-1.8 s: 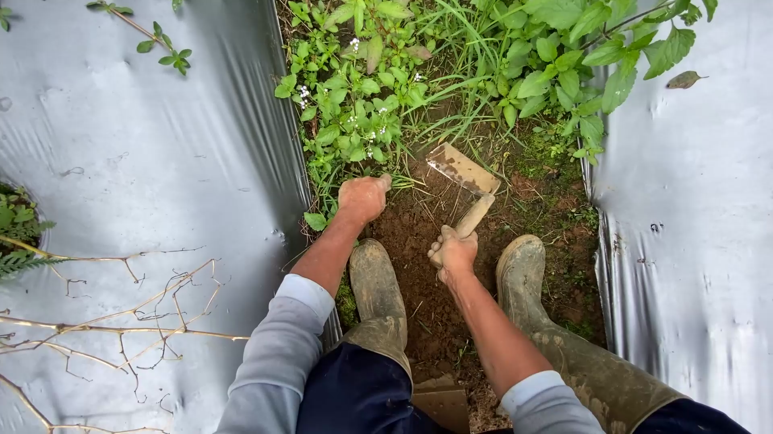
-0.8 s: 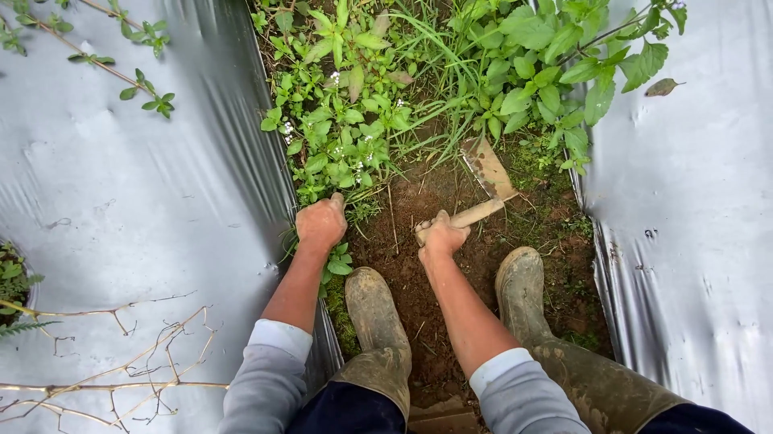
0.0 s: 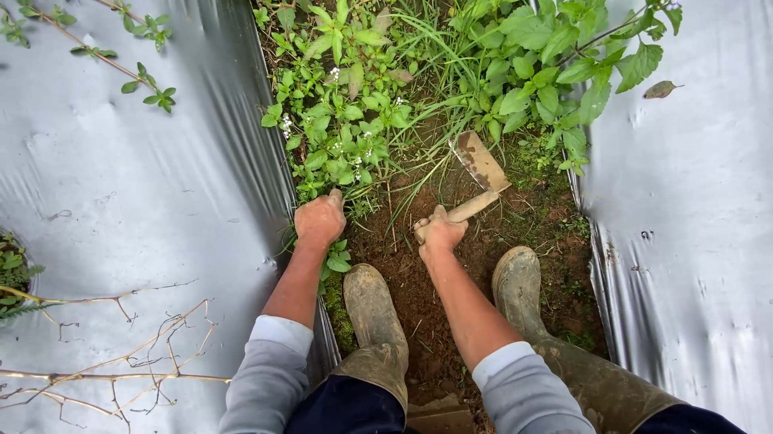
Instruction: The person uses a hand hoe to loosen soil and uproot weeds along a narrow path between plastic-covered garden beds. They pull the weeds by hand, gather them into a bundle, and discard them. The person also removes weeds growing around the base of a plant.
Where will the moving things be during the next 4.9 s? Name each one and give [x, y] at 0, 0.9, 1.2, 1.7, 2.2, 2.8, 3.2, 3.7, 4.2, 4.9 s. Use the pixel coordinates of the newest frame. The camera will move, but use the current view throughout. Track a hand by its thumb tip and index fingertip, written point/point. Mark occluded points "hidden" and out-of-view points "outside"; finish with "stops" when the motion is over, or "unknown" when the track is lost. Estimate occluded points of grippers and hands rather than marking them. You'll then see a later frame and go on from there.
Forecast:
hand hoe with wooden handle: [486, 197] [483, 173] [485, 174] [475, 175] [447, 237] [479, 195] [465, 186] [444, 177] [463, 173] [451, 162]
bundle of leafy weeds and grass: [348, 203] [347, 202] [346, 203] [350, 207] [353, 223] [361, 205] [347, 206] [336, 204] stops
left hand: [340, 209]/[334, 212] [341, 208]/[334, 212] [340, 209]/[334, 213] [346, 212]/[343, 216] [405, 260]/[446, 222] [368, 228]/[374, 220] [361, 232]/[365, 226] [355, 235]/[357, 228] stops
right hand: [445, 206]/[442, 212] [438, 191]/[456, 193] [443, 198]/[457, 201] [436, 198]/[446, 202] [415, 271]/[423, 271] [436, 209]/[443, 214] [426, 208]/[434, 212] [418, 216]/[428, 215] [430, 201]/[440, 202] [414, 186]/[423, 190]

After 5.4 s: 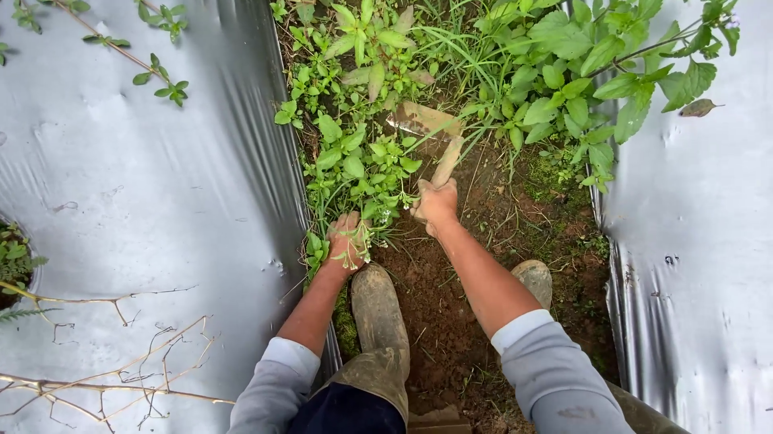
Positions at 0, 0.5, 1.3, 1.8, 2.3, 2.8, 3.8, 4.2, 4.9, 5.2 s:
hand hoe with wooden handle: [453, 147] [461, 144] [488, 204] [461, 245] [453, 211] [438, 236] [438, 233] [445, 228] [416, 234] [446, 231]
bundle of leafy weeds and grass: [355, 200] [350, 200] [355, 212] [344, 216] [346, 215] [361, 194] [356, 243] [354, 241] [347, 236] [354, 227]
left hand: [363, 238]/[368, 222] [363, 249]/[367, 235] [358, 237]/[359, 230] [365, 238]/[369, 216] [381, 257]/[381, 240] [379, 210]/[406, 193] [373, 262]/[375, 250] [371, 258]/[372, 251] [366, 256]/[373, 221] [368, 247]/[373, 232]
right hand: [424, 182]/[434, 183] [425, 179]/[435, 180] [450, 234]/[460, 235] [431, 280]/[440, 281] [419, 248]/[430, 247] [414, 274]/[421, 276] [422, 279]/[432, 276] [423, 269]/[433, 265] [408, 281]/[417, 272] [435, 278]/[445, 273]

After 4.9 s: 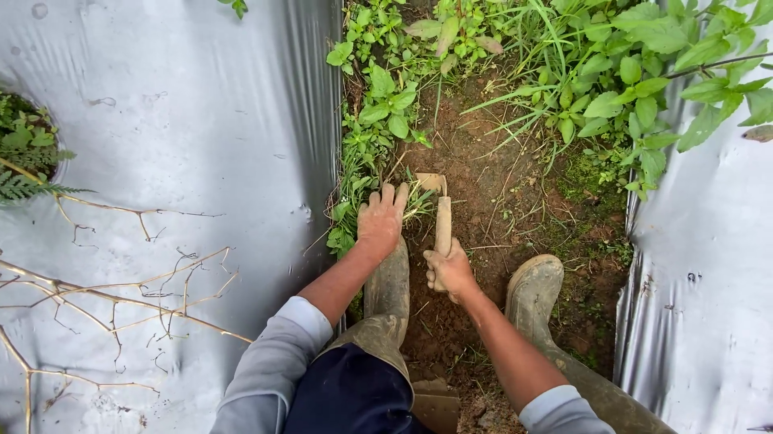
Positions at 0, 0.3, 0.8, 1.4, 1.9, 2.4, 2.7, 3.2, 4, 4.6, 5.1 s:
hand hoe with wooden handle: [443, 210] [475, 212] [503, 210] [504, 212] [506, 212] [503, 213] [503, 210] [502, 211] [485, 197] [476, 195] [475, 195]
bundle of leafy weeds and grass: [377, 197] [383, 190] [378, 66] [345, 191] [347, 192] [346, 126] [301, 104] [345, 100] [349, 97] [358, 119] [329, 57]
left hand: [388, 222]/[403, 188] [390, 213]/[399, 200] [382, 95]/[386, 64] [333, 229]/[372, 207] [353, 222]/[369, 220] [366, 136]/[368, 135] [331, 106]/[338, 104] [371, 117]/[371, 117] [374, 122]/[375, 122] [376, 153]/[387, 139] [362, 64]/[369, 42]
right hand: [427, 254]/[436, 248] [454, 256]/[464, 254] [467, 245]/[480, 244] [469, 246]/[479, 244] [467, 246]/[478, 244] [467, 246]/[477, 245] [465, 247]/[478, 242] [466, 244]/[476, 244] [449, 232]/[459, 232] [443, 229]/[452, 229] [442, 234]/[451, 229]

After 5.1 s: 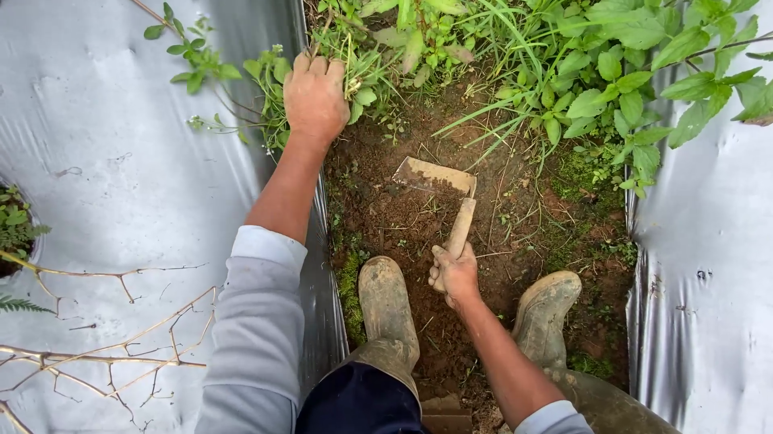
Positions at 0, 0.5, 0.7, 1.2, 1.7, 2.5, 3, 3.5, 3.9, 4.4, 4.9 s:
hand hoe with wooden handle: [466, 207] [475, 195] [474, 195] [498, 210] [485, 151] [485, 106] [495, 128] [507, 135] [450, 175] [499, 138] [486, 136]
bundle of leafy weeds and grass: [296, 90] [318, 137] [339, 146] [297, 97] [362, 168] [363, 163] [362, 162] [361, 162] [370, 143] [361, 156] [355, 156]
left hand: [331, 93]/[334, 70] [351, 160]/[356, 157] [355, 172]/[356, 168] [342, 106]/[328, 86] [386, 182]/[400, 176] [389, 180]/[396, 170] [384, 175]/[395, 163] [385, 175]/[395, 162] [384, 175]/[433, 145] [374, 185]/[390, 162] [377, 183]/[381, 173]
right hand: [437, 251]/[445, 244] [437, 229]/[447, 228] [437, 229]/[446, 229] [456, 238]/[464, 240] [443, 182]/[451, 186] [444, 136]/[454, 142] [445, 156]/[459, 159] [455, 162]/[469, 165] [417, 211]/[428, 210] [452, 170]/[465, 171] [442, 171]/[455, 172]

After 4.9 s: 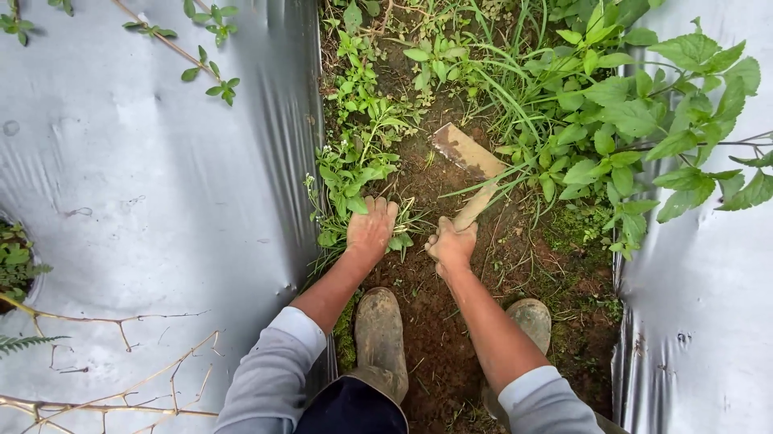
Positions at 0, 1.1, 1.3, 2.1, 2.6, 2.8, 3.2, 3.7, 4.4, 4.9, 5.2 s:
hand hoe with wooden handle: [487, 189] [473, 143] [454, 147] [456, 136] [456, 183] [475, 180] [457, 121] [457, 115] [471, 127] [440, 226] [467, 214]
left hand: [379, 227]/[384, 218] [377, 234]/[387, 216] [372, 237]/[386, 216] [376, 233]/[386, 215] [378, 229]/[387, 213] [378, 230]/[388, 213] [377, 231]/[387, 213] [378, 233]/[387, 215] [380, 232]/[388, 216] [377, 239]/[403, 206] [369, 241]/[386, 220]
right hand: [443, 219]/[455, 220] [435, 157]/[428, 170] [424, 185]/[434, 186] [426, 174]/[438, 175] [429, 226]/[441, 223] [441, 217]/[452, 217] [427, 161]/[439, 161] [427, 154]/[439, 155] [441, 168]/[453, 169] [422, 273]/[432, 267] [436, 254]/[448, 253]

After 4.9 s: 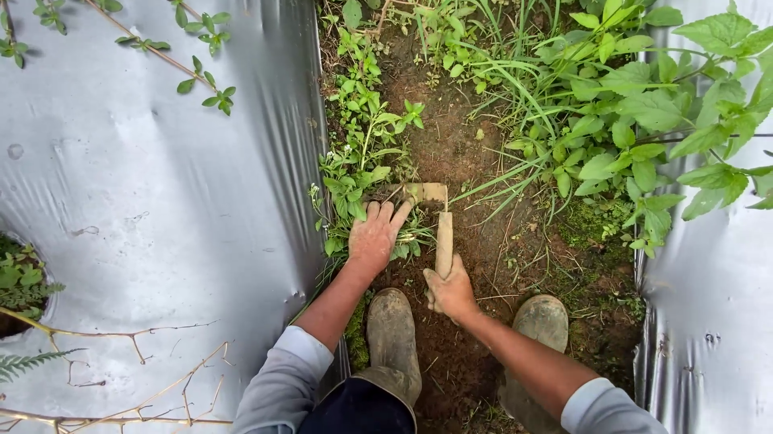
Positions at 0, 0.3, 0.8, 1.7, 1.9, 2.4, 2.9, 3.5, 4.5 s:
hand hoe with wooden handle: [444, 223] [472, 210] [457, 183] [490, 182] stops
bundle of leafy weeds and grass: [362, 205] [369, 203] [365, 242] [379, 257] stops
small clump of green weeds: hidden hidden [365, 156] [365, 156] [365, 156] [398, 152] [417, 191] [425, 245] [425, 245]
left hand: [381, 238]/[406, 204] [372, 242]/[389, 218] [382, 273]/[393, 265] [346, 195]/[335, 174] [339, 184]/[343, 119] [373, 149]/[373, 148] [391, 193]/[391, 197] [341, 194]/[337, 175] [374, 156]/[368, 160]
right hand: [427, 272]/[438, 265] [441, 252]/[454, 250] [429, 226]/[441, 223] [455, 219]/[469, 218] [454, 218]/[468, 217] [452, 217]/[464, 216] [452, 218]/[465, 215] [456, 222]/[469, 222] [458, 221]/[469, 222]

